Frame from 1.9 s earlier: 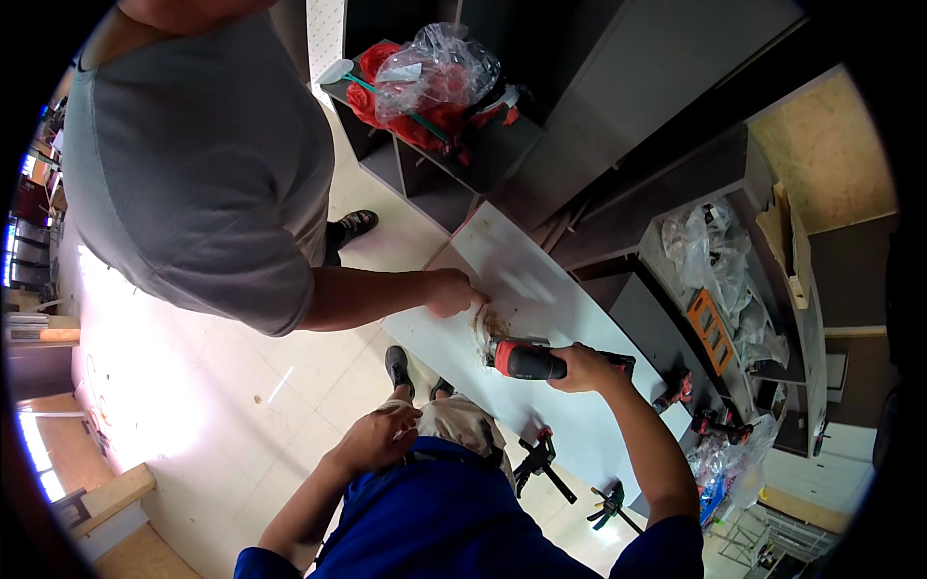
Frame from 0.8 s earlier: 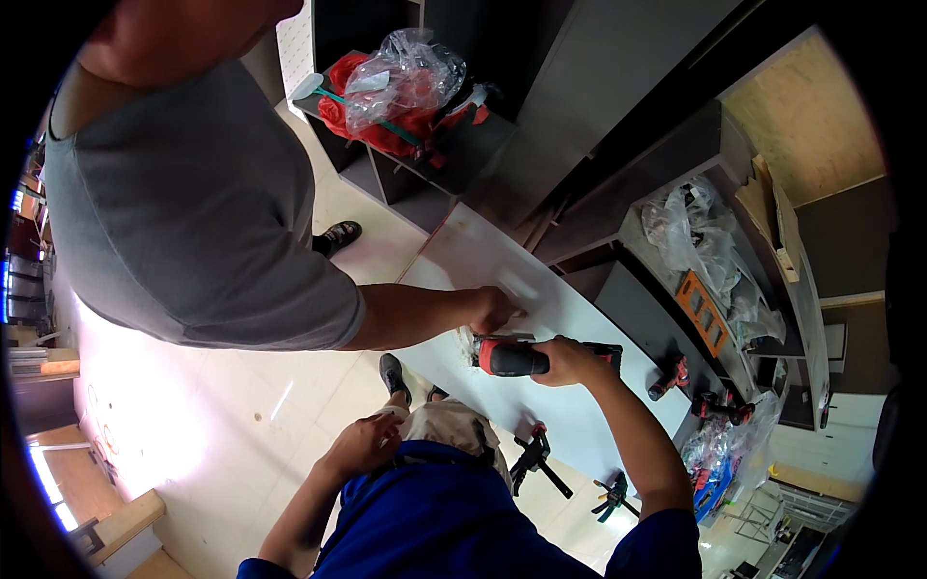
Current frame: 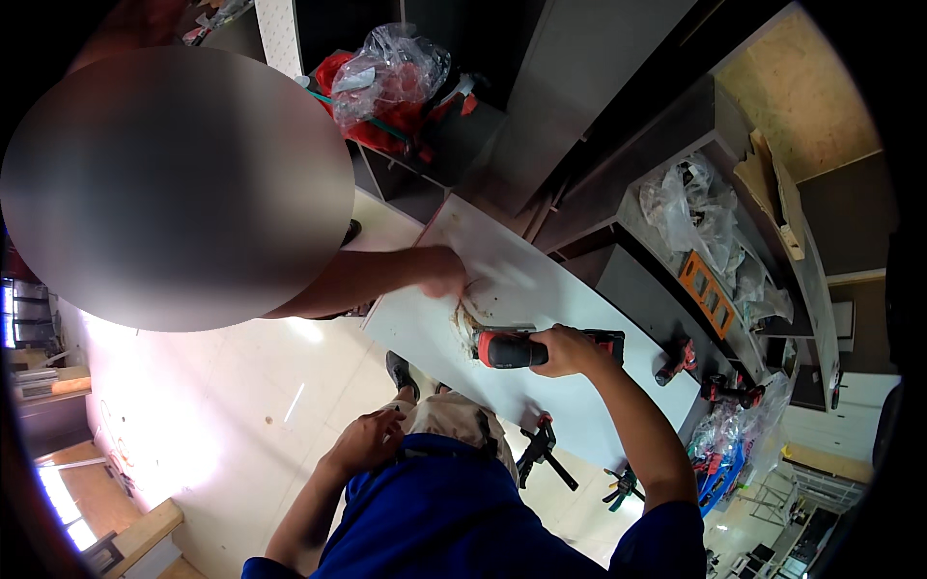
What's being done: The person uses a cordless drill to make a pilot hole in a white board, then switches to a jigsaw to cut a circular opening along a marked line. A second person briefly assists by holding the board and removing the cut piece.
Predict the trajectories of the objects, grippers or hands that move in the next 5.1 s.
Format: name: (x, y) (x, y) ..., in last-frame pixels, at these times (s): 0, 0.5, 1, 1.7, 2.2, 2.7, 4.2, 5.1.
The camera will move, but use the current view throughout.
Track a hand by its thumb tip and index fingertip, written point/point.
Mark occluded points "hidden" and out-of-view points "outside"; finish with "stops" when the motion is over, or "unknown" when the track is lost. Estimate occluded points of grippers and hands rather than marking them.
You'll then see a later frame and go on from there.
red and black cordless jigsaw: (513, 350) (513, 349) (524, 349) (506, 347) (516, 349) (513, 350) (532, 363) (532, 364)
right hand: (539, 366)/(538, 353) (540, 366)/(539, 355) (535, 364)/(533, 347) (540, 366)/(534, 351) (537, 368)/(528, 349) (540, 370)/(541, 357) (564, 380)/(549, 366) (564, 387)/(548, 367)

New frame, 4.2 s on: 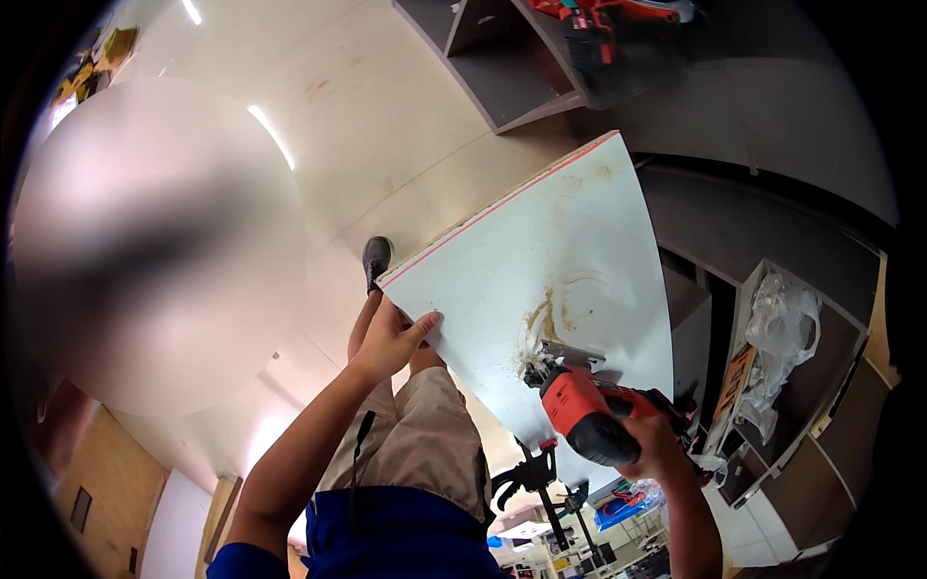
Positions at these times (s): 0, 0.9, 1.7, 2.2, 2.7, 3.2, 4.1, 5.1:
red and black cordless jigsaw: (589, 413) (586, 411) (587, 409) (579, 423) (574, 421) (574, 416) stops
left hand: (436, 315)/(424, 285) (420, 313)/(386, 269) (408, 311)/(407, 257) (403, 318)/(406, 263) (408, 330)/(419, 280) (437, 328)/(454, 301) (511, 323)/(524, 318) (530, 316)/(544, 319)
right hand: (615, 454)/(610, 433) (609, 457)/(607, 430) (606, 460)/(604, 430) (617, 489)/(601, 447) (603, 484)/(600, 444) (591, 470)/(597, 438) (582, 467)/(591, 439) (583, 462)/(590, 439)

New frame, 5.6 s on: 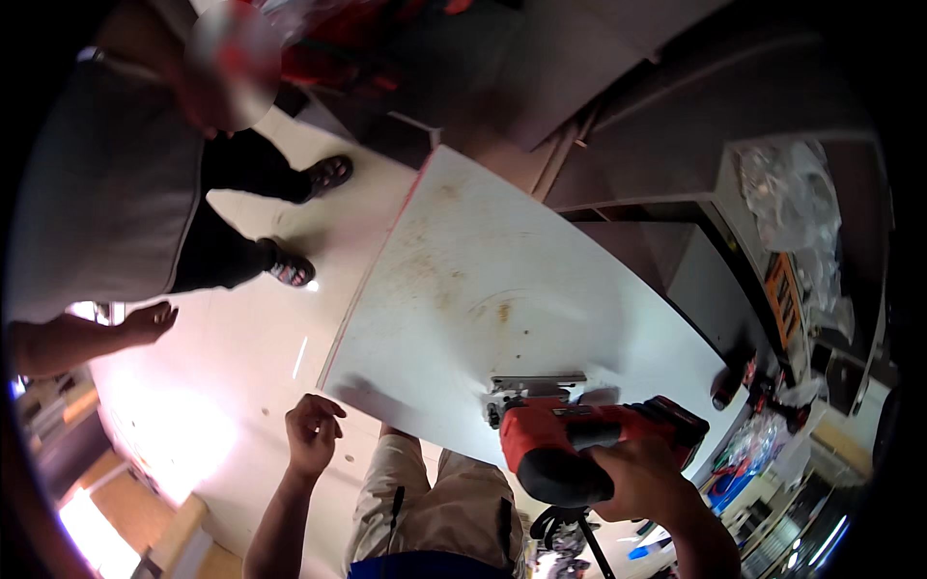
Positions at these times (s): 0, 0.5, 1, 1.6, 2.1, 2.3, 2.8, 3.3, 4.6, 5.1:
red and black cordless jigsaw: (555, 441) (557, 443) (569, 441) (584, 438) (580, 439) (580, 440) (571, 438) (568, 442) (572, 451) (577, 450)
left hand: (328, 414)/(331, 412) (365, 398)/(353, 378) (369, 393)/(357, 380) (365, 391)/(360, 379) (466, 441)/(487, 424) (493, 458)/(518, 446) (484, 450)/(496, 430) (393, 411)/(393, 382) (378, 384)/(378, 358) (381, 384)/(382, 355)
right hand: (592, 495)/(588, 461) (589, 489)/(567, 445) (602, 488)/(586, 465) (624, 486)/(617, 462) (618, 490)/(615, 466) (611, 491)/(612, 464) (612, 487)/(611, 461) (602, 484)/(597, 459) (605, 494)/(600, 468) (607, 505)/(602, 465)

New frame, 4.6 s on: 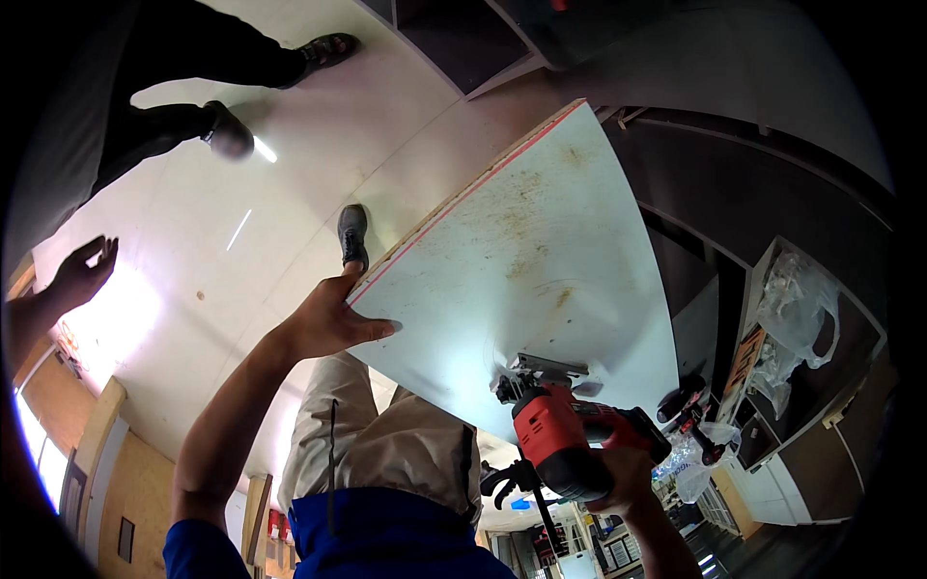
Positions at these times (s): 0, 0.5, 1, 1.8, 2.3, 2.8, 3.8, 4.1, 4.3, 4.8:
red and black cordless jigsaw: (562, 436) (562, 434) (565, 433) (563, 435) (556, 434) (547, 435) (530, 434) (524, 435) (519, 434) (509, 436)
right hand: (582, 482)/(584, 459) (578, 490)/(582, 455) (581, 486)/(585, 454) (577, 491)/(579, 453) (574, 482)/(579, 465) (563, 492)/(566, 471) (541, 492)/(550, 469) (532, 492)/(543, 474) (527, 490)/(539, 474) (522, 486)/(530, 479)

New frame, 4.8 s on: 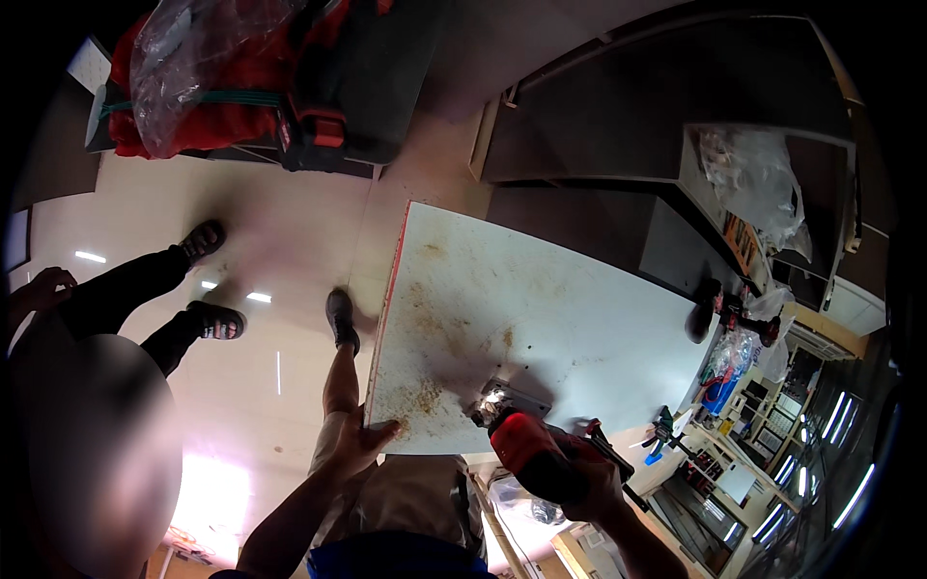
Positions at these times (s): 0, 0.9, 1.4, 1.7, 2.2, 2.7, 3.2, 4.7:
red and black cordless jigsaw: (532, 452) (516, 456) (508, 454) (500, 452) (494, 455) (489, 455) (487, 451) (469, 450)
left hand: (396, 426)/(390, 407) (394, 427)/(390, 414) (390, 428)/(390, 417) (380, 430)/(379, 422) (367, 411)/(357, 410) (366, 376)/(363, 370) (359, 336)/(361, 346) (360, 298)/(353, 313)
right hand: (561, 485)/(565, 477) (536, 493)/(544, 486) (524, 496)/(532, 470) (516, 499)/(525, 470) (510, 501)/(515, 487) (507, 503)/(514, 504) (502, 504)/(505, 497) (480, 509)/(490, 509)

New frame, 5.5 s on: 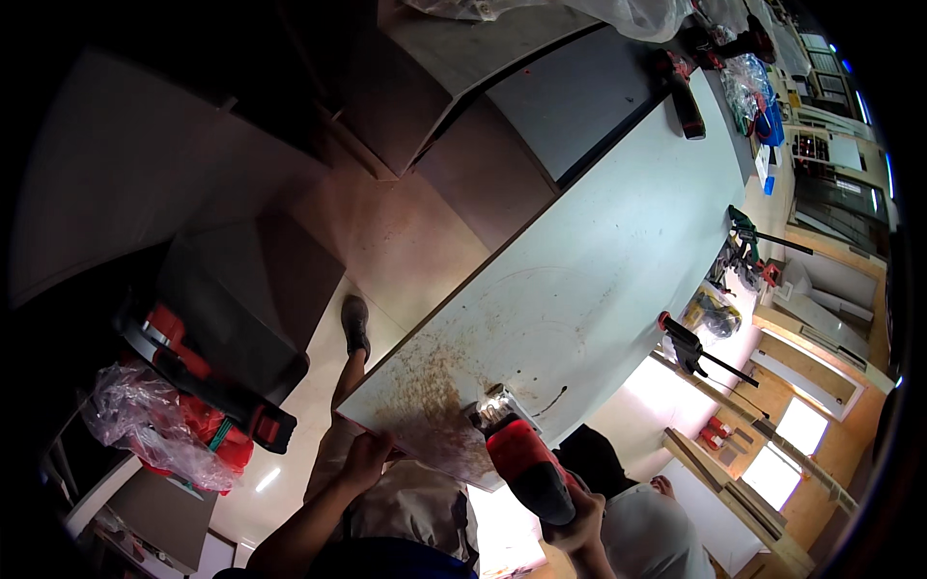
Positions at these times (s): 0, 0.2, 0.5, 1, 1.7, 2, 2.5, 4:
red and black cordless jigsaw: (526, 465) (522, 465) (520, 466) (503, 462) (491, 463) (488, 462) (483, 460) (475, 454)
left hand: (389, 433)/(401, 436) (387, 435)/(398, 439) (388, 437)/(398, 441) (366, 391)/(360, 365) (385, 373)/(358, 373) (385, 373)/(356, 373) (382, 375)/(355, 375) (379, 377)/(373, 369)
right hand: (550, 508)/(552, 491) (546, 509)/(549, 495) (540, 505)/(542, 487) (519, 512)/(525, 494) (498, 517)/(504, 499) (492, 515)/(504, 491) (487, 517)/(497, 491) (462, 506)/(484, 486)

